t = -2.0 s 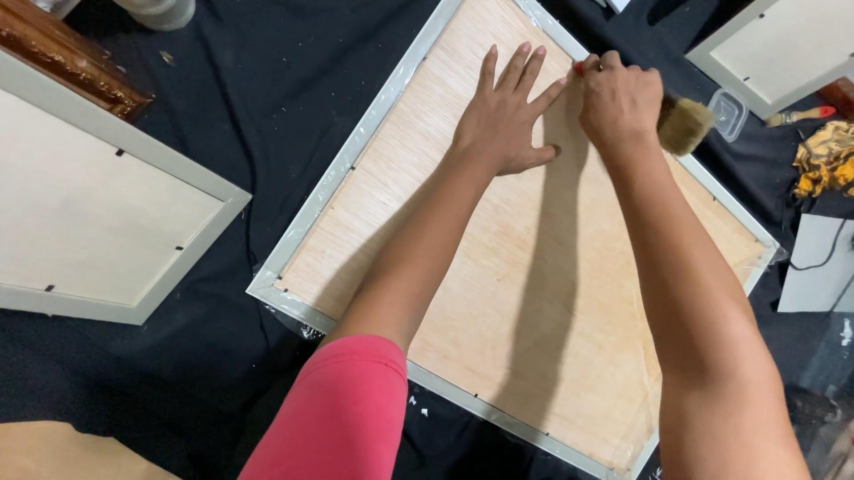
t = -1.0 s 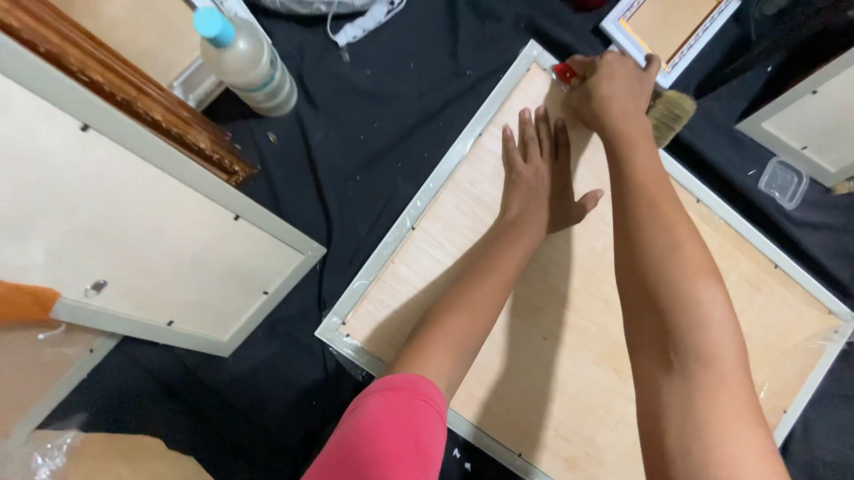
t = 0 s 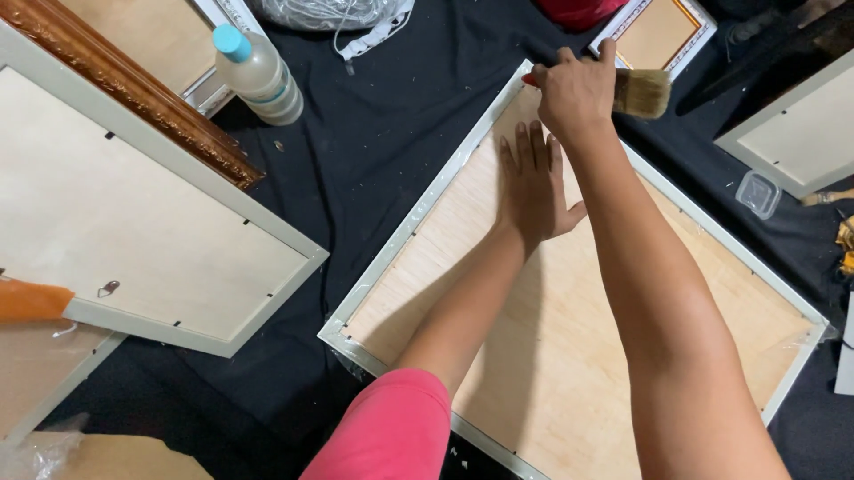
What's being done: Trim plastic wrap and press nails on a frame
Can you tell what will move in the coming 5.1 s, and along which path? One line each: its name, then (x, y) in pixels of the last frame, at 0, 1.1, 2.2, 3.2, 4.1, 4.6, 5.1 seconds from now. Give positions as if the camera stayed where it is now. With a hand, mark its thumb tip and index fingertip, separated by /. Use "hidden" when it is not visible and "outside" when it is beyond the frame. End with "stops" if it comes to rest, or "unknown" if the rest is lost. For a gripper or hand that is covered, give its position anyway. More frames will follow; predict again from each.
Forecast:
paintbrush with red-tipped wooden handle: (607, 89) (580, 181) (560, 146) outside outside outside outside
left hand: (586, 200)/(552, 135) (562, 201)/(551, 172) (524, 253)/(506, 181) (494, 358)/(483, 327) (488, 418)/(535, 412) (494, 404)/(528, 400) (490, 389)/(513, 376)
right hand: (549, 84)/(536, 85) (551, 154)/(561, 141) (501, 149)/(500, 135) outside outside/(691, 476) outside outside

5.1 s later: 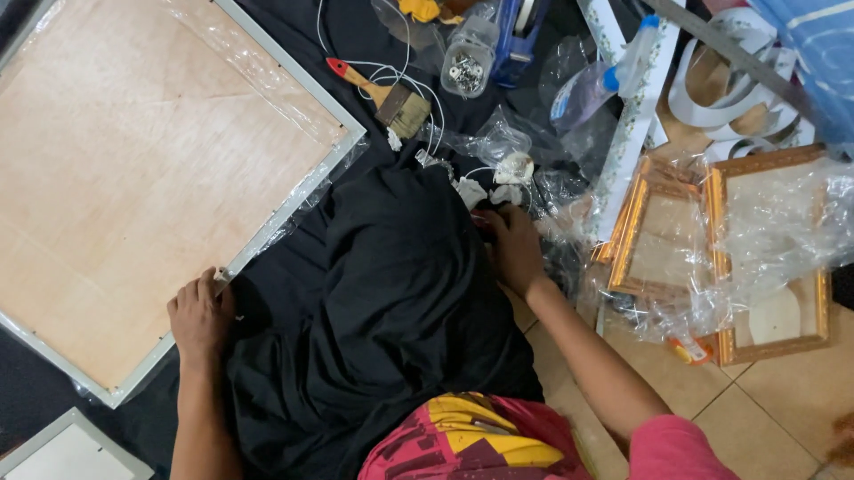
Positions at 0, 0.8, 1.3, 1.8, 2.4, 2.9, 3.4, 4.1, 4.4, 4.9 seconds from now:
red utility knife: (522, 239) (564, 209) (655, 310) (300, 321) (307, 242) (300, 236) (402, 99) (359, 176) (349, 189) (343, 189)
strip of clear plastic wrap: (267, 237) (267, 237) (267, 237) (267, 237) (267, 237) (267, 237) (267, 237) (267, 237) (256, 255) (253, 256)
left hand: (227, 287)/(211, 269) (253, 278)/(231, 266) (358, 298)/(337, 310) (300, 294)/(309, 271) (289, 242)/(295, 239) (273, 246)/(282, 246) (313, 253)/(307, 254) (331, 129)/(326, 124) (342, 123)/(341, 132) (343, 123)/(341, 129)
right hand: (483, 242)/(483, 213) (575, 202)/(579, 202) (653, 301)/(665, 294) (345, 293)/(338, 275) (329, 243)/(333, 234) (325, 235)/(324, 228) (423, 73)/(417, 75) (369, 173)/(366, 176) (359, 188)/(357, 193) (358, 193)/(354, 195)

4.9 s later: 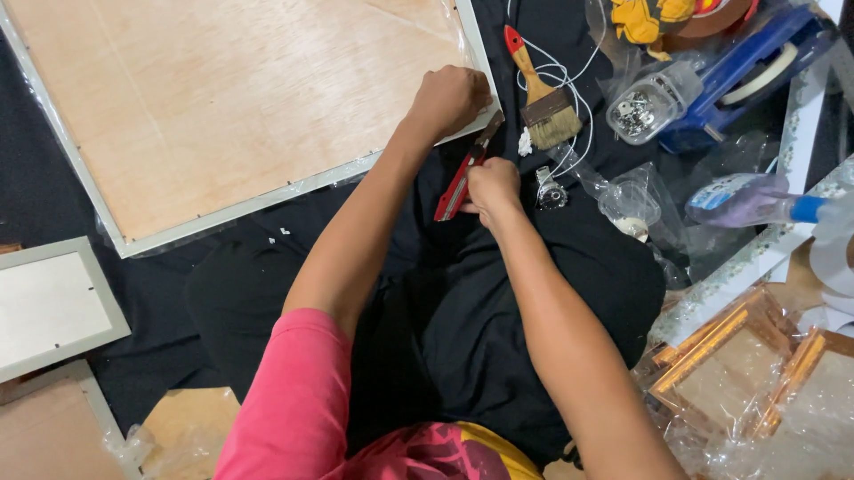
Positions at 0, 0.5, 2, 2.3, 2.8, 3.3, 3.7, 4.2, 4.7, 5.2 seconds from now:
red utility knife: (468, 167) (441, 181) (399, 182) (391, 189) (389, 185) (394, 207) (421, 205) (436, 196) (404, 198) (394, 194)
strip of clear plastic wrap: (327, 177) (328, 175) (317, 176) (321, 176) (317, 179) (307, 187) (315, 183) (315, 183) (310, 183) (322, 187)
left hand: (488, 93)/(481, 98) (488, 92)/(484, 94) (426, 115)/(436, 120) (434, 123)/(436, 120) (430, 124)/(436, 127) (386, 131)/(376, 130) (437, 258)/(433, 242) (438, 287)/(431, 280) (381, 166)/(359, 124) (396, 143)/(396, 142)
right hand: (470, 174)/(465, 173) (446, 183)/(435, 181) (400, 184)/(398, 180) (392, 189)/(391, 191) (392, 185)/(398, 197) (386, 206)/(393, 204) (417, 216)/(422, 218) (432, 201)/(438, 194) (402, 200)/(406, 198) (387, 201)/(392, 202)

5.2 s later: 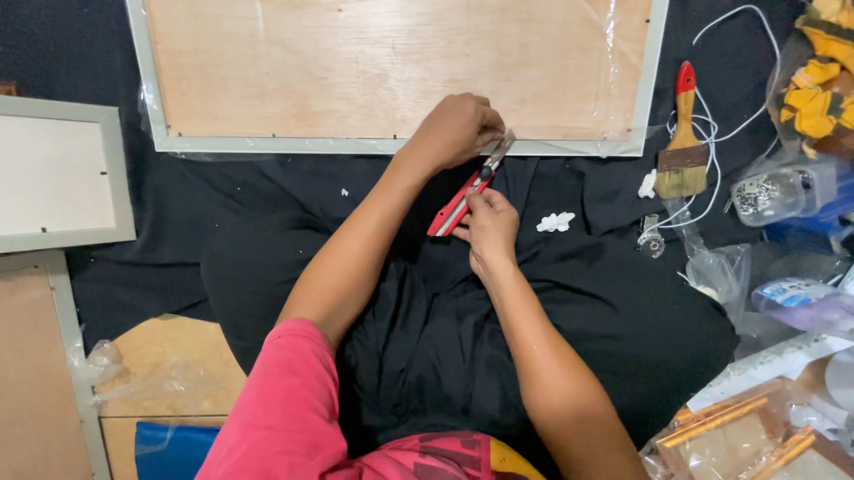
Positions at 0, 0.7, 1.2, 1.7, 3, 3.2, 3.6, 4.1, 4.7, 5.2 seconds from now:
red utility knife: (472, 184) (448, 193) (448, 189) (433, 188) (427, 199) (424, 186) (393, 191) (383, 199) (406, 174) (402, 175)
strip of clear plastic wrap: (394, 148) (387, 147) (374, 140) (378, 142) (362, 138) (363, 138) (369, 135) (366, 131) (375, 139) (384, 123)
left hand: (500, 135)/(500, 133) (506, 120)/(518, 90) (461, 134)/(458, 98) (466, 127)/(460, 130) (425, 131)/(435, 120) (428, 121)/(432, 129) (434, 123)/(437, 129) (431, 120)/(437, 129) (412, 133)/(394, 71) (364, 151)/(354, 96)
right hand: (465, 190)/(464, 191) (450, 192)/(446, 193) (450, 189)/(453, 196) (434, 193)/(440, 194) (428, 200)/(431, 205) (426, 183)/(428, 194) (390, 191)/(390, 197) (387, 190)/(393, 204) (406, 174)/(411, 179) (402, 175)/(403, 178)

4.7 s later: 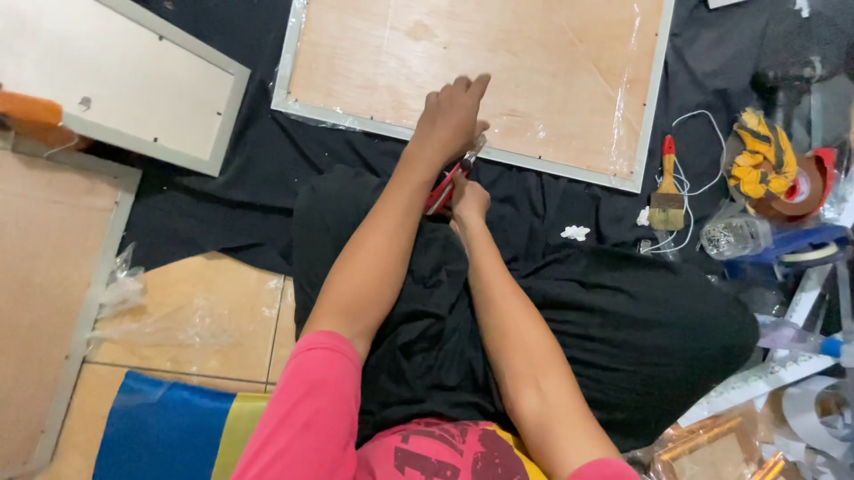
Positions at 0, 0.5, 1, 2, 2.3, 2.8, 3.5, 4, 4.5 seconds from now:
red utility knife: (454, 176) (451, 175) (443, 169) (411, 160) (407, 157) (400, 151) (375, 142) (359, 129) (344, 147)
strip of clear plastic wrap: (447, 133) (458, 124) (465, 132) (449, 117) (443, 122) (441, 122) (424, 105) (429, 116) (428, 111)
left hand: (486, 127)/(487, 78) (447, 132)/(452, 89) (464, 134)/(465, 132) (437, 107)/(445, 54) (415, 128)/(421, 106) (422, 121)/(423, 119) (375, 80)/(376, 48) (370, 101)/(382, 115) (381, 102)/(390, 108)
right hand: (456, 173)/(453, 184) (453, 173)/(449, 180) (444, 169)/(442, 176) (413, 159)/(416, 174) (406, 157)/(405, 168) (392, 162)/(390, 167) (370, 145)/(370, 158) (353, 132)/(362, 154) (342, 139)/(349, 146)

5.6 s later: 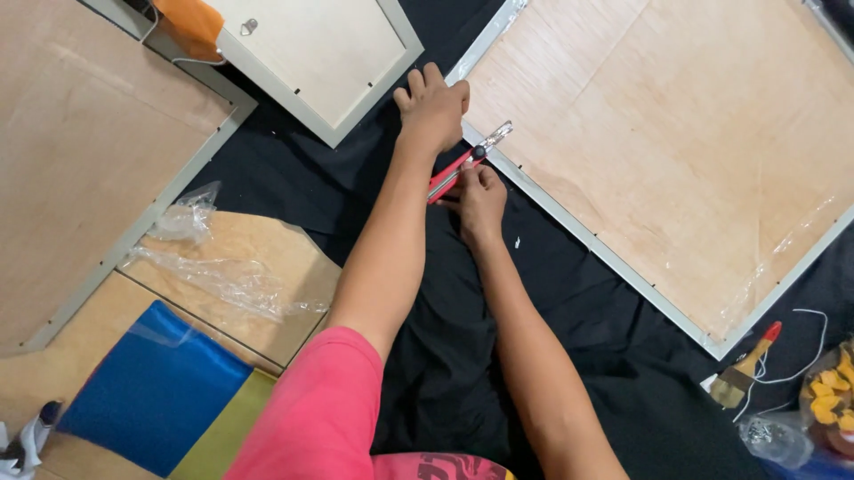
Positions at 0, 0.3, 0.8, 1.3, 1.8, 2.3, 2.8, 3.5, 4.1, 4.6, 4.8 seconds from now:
red utility knife: (466, 161) (451, 149) (457, 150) (462, 151) (623, 311) outside outside outside (657, 476) outside outside
strip of clear plastic wrap: (560, 193) (565, 188) (564, 191) (579, 195) stops
left hand: (438, 120)/(461, 111) (469, 97)/(473, 109) (476, 92)/(478, 106) (492, 70)/(496, 63) (579, 194)/(569, 187) (577, 333)/(584, 322) (589, 347)/(588, 341) (563, 311)/(557, 303) (567, 326)/(560, 309) (576, 313)/(563, 305) (602, 312)/(581, 304)
right hand: (465, 162)/(461, 178) (441, 158)/(441, 179) (420, 163)/(439, 180) (464, 162)/(464, 179) (611, 322)/(599, 313) outside outside outside (654, 456)/(653, 460) outside outside

